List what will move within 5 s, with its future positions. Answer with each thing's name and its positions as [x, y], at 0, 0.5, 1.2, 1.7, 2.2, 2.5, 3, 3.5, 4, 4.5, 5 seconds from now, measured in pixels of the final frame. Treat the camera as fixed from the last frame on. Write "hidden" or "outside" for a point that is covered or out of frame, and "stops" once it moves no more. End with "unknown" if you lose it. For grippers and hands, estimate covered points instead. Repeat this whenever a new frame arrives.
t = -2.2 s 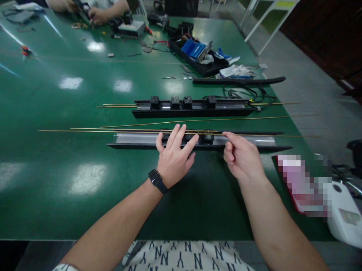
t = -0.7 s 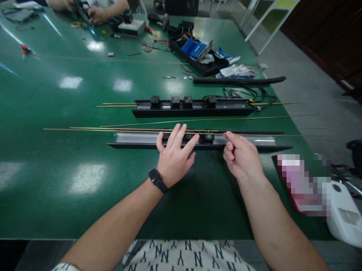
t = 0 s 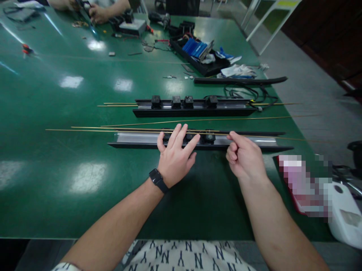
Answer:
long thin brass rod: [189, 133] [188, 133] [189, 132] [191, 132] [191, 132] [191, 133] [192, 133] [192, 133] [191, 133] [195, 133] [196, 134]

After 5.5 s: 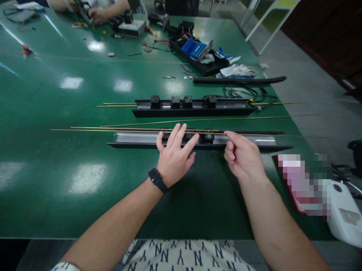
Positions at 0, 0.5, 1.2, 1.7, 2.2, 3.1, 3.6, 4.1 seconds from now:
long thin brass rod: [193, 132] [195, 133] [198, 132] [197, 133] [197, 133] [199, 133] [201, 132] [202, 132]

